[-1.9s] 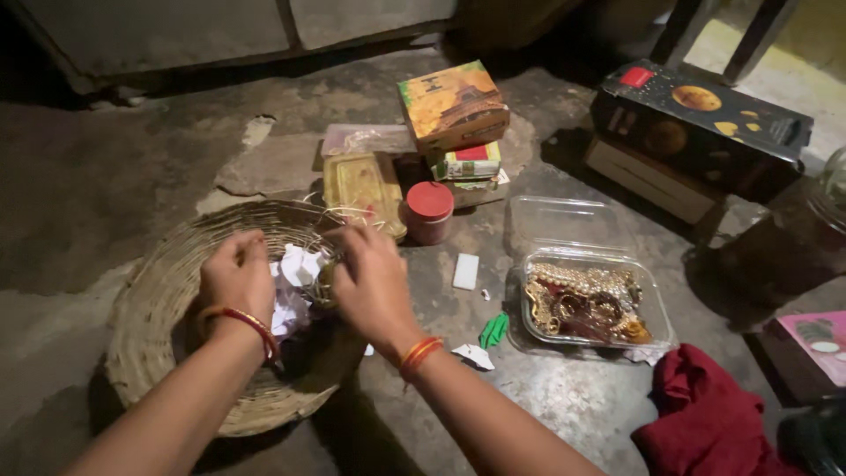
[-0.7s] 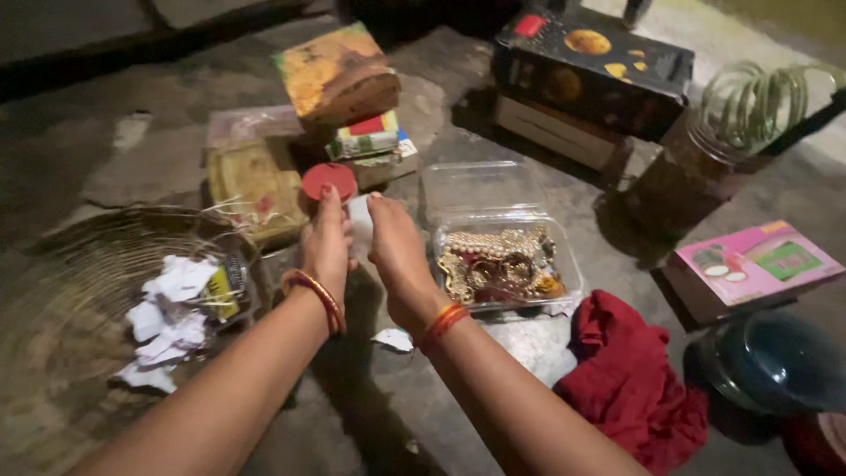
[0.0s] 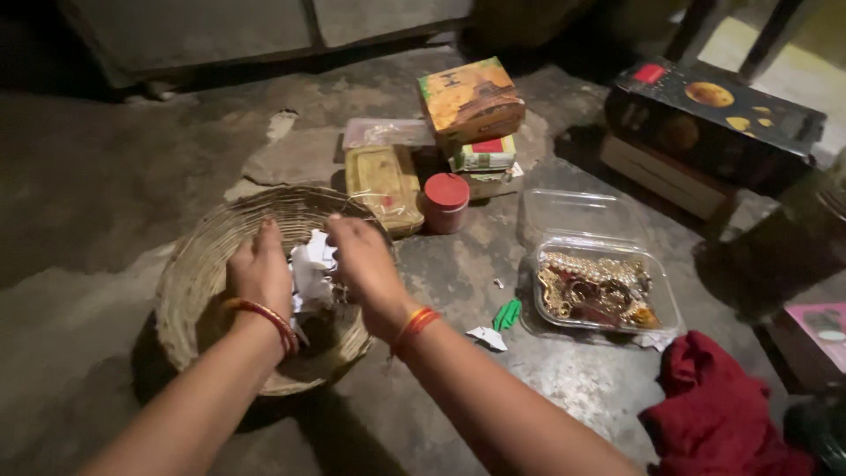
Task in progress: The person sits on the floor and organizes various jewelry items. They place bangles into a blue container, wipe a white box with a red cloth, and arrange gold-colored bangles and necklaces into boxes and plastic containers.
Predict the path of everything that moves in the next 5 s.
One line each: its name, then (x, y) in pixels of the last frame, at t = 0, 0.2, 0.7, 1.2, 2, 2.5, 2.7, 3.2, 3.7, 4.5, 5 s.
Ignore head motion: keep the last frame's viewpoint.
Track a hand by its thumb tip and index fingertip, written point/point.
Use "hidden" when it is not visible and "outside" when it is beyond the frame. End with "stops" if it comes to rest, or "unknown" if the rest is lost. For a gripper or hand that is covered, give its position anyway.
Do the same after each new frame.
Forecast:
long white paper strip: (406, 318) (406, 318) (406, 318) (404, 302) (249, 325) stops
left hand: (266, 217)/(283, 242) (343, 202)/(355, 216) (414, 325)/(375, 317) (414, 278)/(419, 280) (309, 253)/(284, 263) (461, 274)/(459, 279) (474, 291)/(470, 305) (467, 275)/(486, 288) (321, 246)/(307, 252) (476, 288)/(474, 297) (498, 273)/(504, 295)
right hand: (331, 218)/(318, 235) (412, 206)/(398, 214) (437, 270)/(420, 284) (430, 266)/(398, 286) (338, 243)/(312, 266) (507, 261)/(484, 276) (530, 295)/(505, 315) (509, 270)/(466, 282) (345, 227)/(316, 257) (530, 286)/(499, 292) (521, 277)/(481, 289)

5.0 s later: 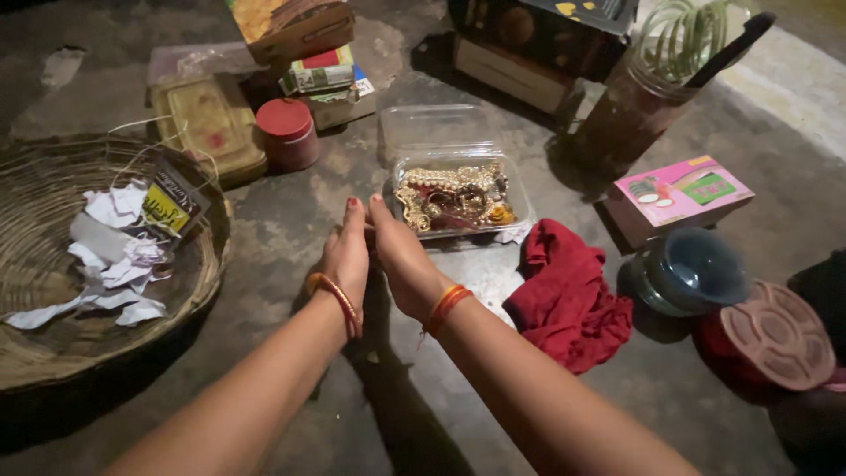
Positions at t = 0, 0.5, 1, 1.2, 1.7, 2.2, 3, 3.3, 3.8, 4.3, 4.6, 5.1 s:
crumpled white paper scrap: (513, 234) (513, 234) (513, 234) (513, 234) (513, 234) (513, 234) (513, 234) (513, 234) (511, 235) (510, 236) (503, 237) (484, 230)
red cloth: (568, 299) (568, 299) (568, 299) (568, 299) (568, 299) (568, 299) (568, 299) (568, 299) (585, 301) (576, 313) stops
clear hinged plastic container: (453, 184) (453, 184) (453, 184) (453, 184) (453, 184) (453, 184) (453, 184) (453, 184) (451, 181) (450, 162) stops
left hand: (352, 199)/(371, 223) (156, 164)/(193, 175) (159, 196)/(164, 199) (258, 180)/(267, 189) (325, 179)/(347, 212) (293, 165)/(328, 190) (138, 183)/(176, 200) (296, 195)/(322, 209) (446, 210)/(453, 240) (458, 194)/(460, 208) (482, 202)/(483, 218) (450, 184)/(467, 209)
right hand: (375, 198)/(342, 220) (229, 137)/(190, 159) (190, 163)/(170, 195) (309, 142)/(285, 165) (384, 167)/(350, 192) (367, 151)/(337, 168) (237, 144)/(203, 177) (334, 172)/(314, 195) (502, 199)/(524, 202) (558, 194)/(540, 201) (543, 204)/(515, 223) (515, 186)/(478, 201)

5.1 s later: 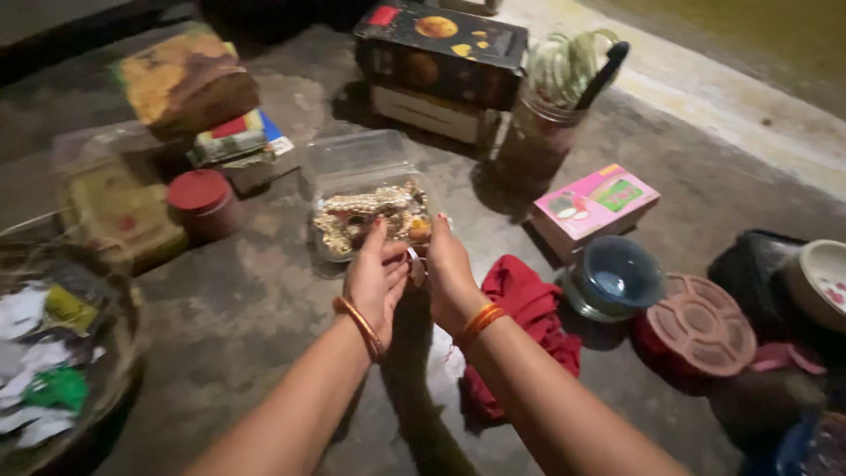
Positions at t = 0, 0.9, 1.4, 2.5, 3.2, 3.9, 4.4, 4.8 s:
crumpled white paper scrap: (415, 266) (222, 314) stops
clear hinged plastic container: (370, 208) (370, 208) (379, 201) (356, 261) stops
bunch of gold jewelry: (370, 219) (370, 219) (370, 219) (346, 276) (347, 273) (373, 260) (361, 277) (360, 276)
left hand: (377, 224)/(403, 244) (200, 240)/(238, 253) (325, 233)/(341, 245) (289, 263)/(294, 266) (343, 295)/(338, 273) (357, 223)/(360, 214) (346, 298)/(344, 299) (340, 311)/(316, 272)
right hand: (443, 216)/(411, 235) (294, 215)/(268, 239) (349, 284)/(342, 256) (339, 303)/(330, 290) (374, 281)/(371, 263) (376, 231)/(365, 202) (388, 268)/(382, 250) (386, 270)/(385, 255)

